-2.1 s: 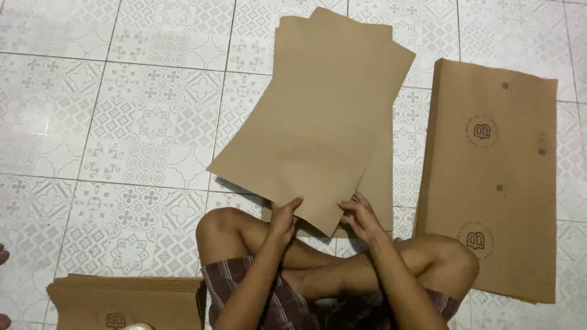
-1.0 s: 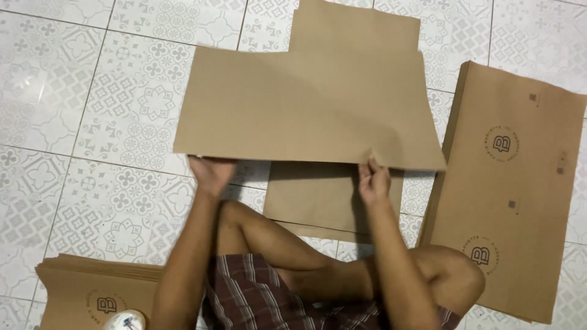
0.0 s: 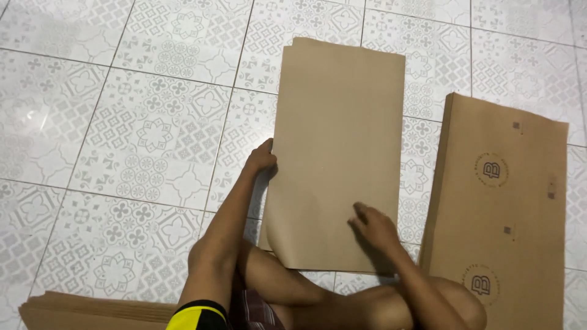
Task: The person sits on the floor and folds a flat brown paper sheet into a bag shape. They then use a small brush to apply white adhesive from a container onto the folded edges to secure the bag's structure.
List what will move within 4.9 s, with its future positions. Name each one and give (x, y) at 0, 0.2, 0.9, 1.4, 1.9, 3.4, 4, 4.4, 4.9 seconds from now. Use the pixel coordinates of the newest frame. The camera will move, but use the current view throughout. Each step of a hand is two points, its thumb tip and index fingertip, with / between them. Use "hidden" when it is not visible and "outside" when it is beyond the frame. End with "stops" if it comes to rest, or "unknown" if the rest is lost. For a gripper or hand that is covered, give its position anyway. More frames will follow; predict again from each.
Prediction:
brown paper sheet with printed logo: (338, 156) (340, 155) (340, 152) (348, 144) (359, 137) (347, 212) (349, 204) (354, 207) (347, 217)
left hand: (276, 156)/(273, 138) (278, 137)/(273, 130) (295, 132)/(280, 116) (302, 96)/(292, 89) (281, 110)/(279, 95) (272, 170)/(270, 148) (283, 174)/(277, 149) (283, 168)/(282, 161) (283, 167)/(285, 166)
right hand: (353, 219)/(357, 205) (381, 171)/(384, 165) (391, 146)/(400, 139) (407, 120)/(408, 121) (440, 137)/(450, 122) (434, 198)/(447, 178) (425, 203)/(433, 181) (427, 196)/(435, 176) (316, 202)/(319, 161)

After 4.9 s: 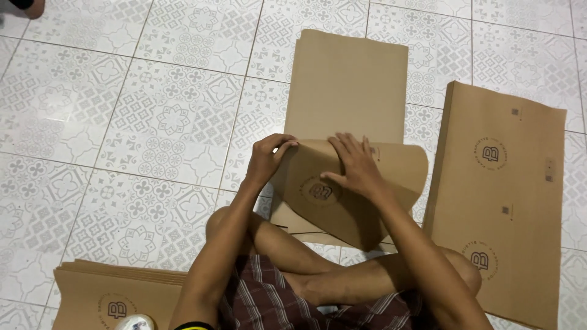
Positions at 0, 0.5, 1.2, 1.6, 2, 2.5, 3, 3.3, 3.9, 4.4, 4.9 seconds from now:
brown paper sheet with printed logo: (353, 188) (368, 183) (380, 176) (373, 178) (372, 182) (374, 187) (374, 189) (370, 171) (375, 153) (381, 175) (383, 185)
left hand: (295, 141)/(296, 140) (310, 148)/(309, 139) (312, 117)/(308, 111) (316, 121)/(310, 116) (320, 121)/(318, 115) (326, 122)/(325, 117) (323, 121)/(324, 119) (331, 127)/(335, 121) (351, 111)/(354, 108) (375, 132)/(380, 130) (389, 144)/(387, 137)
right hand: (324, 176)/(327, 138) (341, 159)/(329, 141) (355, 139)/(343, 125) (338, 133)/(332, 118) (332, 125)/(331, 119) (329, 126)/(332, 121) (340, 133)/(340, 121) (347, 133)/(346, 126) (384, 126)/(385, 114) (408, 155)/(409, 139) (402, 152)/(401, 145)

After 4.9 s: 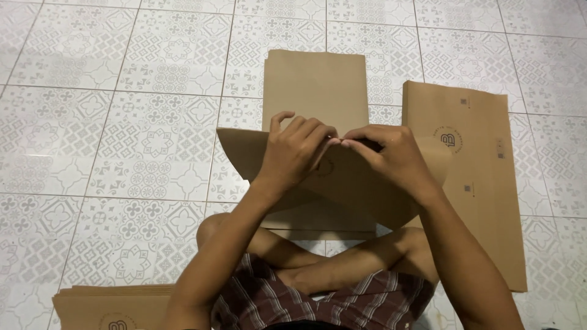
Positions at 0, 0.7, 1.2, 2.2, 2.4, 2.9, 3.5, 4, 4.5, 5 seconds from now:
brown paper sheet with printed logo: (335, 172) (324, 172) (321, 190) (308, 176) (307, 176) (310, 178) (349, 176) (340, 170) (334, 155) (327, 140)
left hand: (335, 138)/(333, 133) (295, 147)/(287, 148) (348, 170)/(346, 161) (354, 168)/(353, 164) (362, 169)/(362, 165) (340, 165)/(342, 160) (313, 153)/(308, 152) (276, 139)/(268, 139) (240, 124)/(239, 123) (246, 91)/(247, 97)
right hand: (344, 142)/(343, 138) (377, 169)/(381, 155) (374, 182)/(374, 168) (395, 176)/(396, 166) (390, 175)/(392, 165) (389, 166)/(389, 161) (316, 158)/(324, 162) (411, 156)/(412, 148) (428, 136)/(431, 129) (418, 99)/(416, 96)

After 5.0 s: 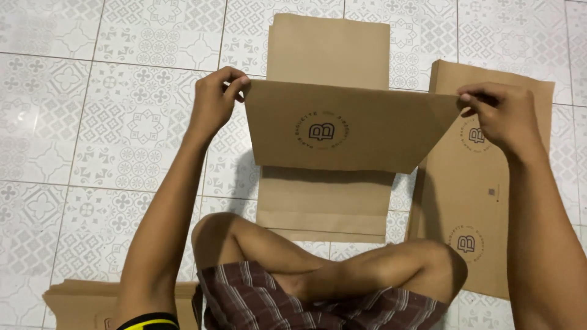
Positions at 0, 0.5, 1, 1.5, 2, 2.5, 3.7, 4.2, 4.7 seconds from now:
brown paper sheet with printed logo: (341, 138) (329, 135) (327, 148) (326, 152) (326, 161) (324, 157) (319, 159) stops
left hand: (245, 79)/(247, 86) (260, 59)/(256, 49) (266, 200)/(258, 185) (264, 198)/(258, 184) (254, 192)/(258, 179) (254, 184)/(255, 182) (259, 180)/(258, 180) (257, 186)/(257, 189) (254, 184)/(256, 187)
right hand: (461, 96)/(459, 93) (425, 73)/(427, 59) (367, 206)/(381, 197) (383, 203)/(391, 194) (401, 205)/(392, 187) (396, 189)/(396, 188) (389, 182)/(388, 187) stops

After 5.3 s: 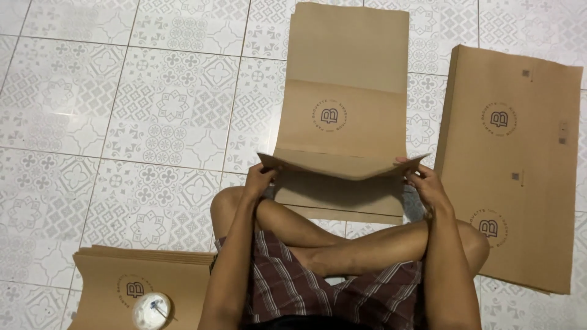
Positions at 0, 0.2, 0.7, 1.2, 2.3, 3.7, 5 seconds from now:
left hand: (280, 172)/(278, 169) (283, 164)/(280, 167) (284, 163)/(281, 167) (283, 161)/(282, 167) (278, 157)/(280, 162) (283, 159)/(281, 168) (295, 194)/(305, 179)
right hand: (399, 169)/(402, 166) (408, 163)/(408, 167) (410, 160)/(407, 168) (411, 158)/(407, 166) (411, 159)/(410, 167) (396, 159)/(409, 167) (323, 180)/(327, 180)

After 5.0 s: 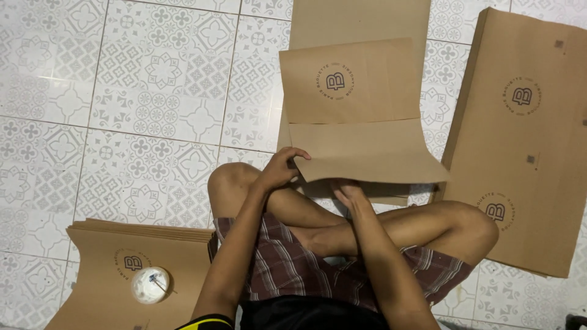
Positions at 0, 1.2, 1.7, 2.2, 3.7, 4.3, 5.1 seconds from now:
brown paper sheet with printed logo: (356, 117) (347, 97) (365, 112) (371, 123) (365, 128) stops
left hand: (297, 172)/(308, 156) (285, 135)/(260, 103) (285, 138)/(282, 122) (290, 142)/(289, 129) (309, 147)/(310, 143) (294, 149)/(291, 146) (320, 151)/(320, 148)
right hand: (327, 157)/(331, 157) (415, 123)/(423, 116) (428, 146)/(436, 123) (444, 148)/(450, 133) (343, 158)/(336, 141) (345, 159)/(337, 141) (348, 162)/(347, 144)

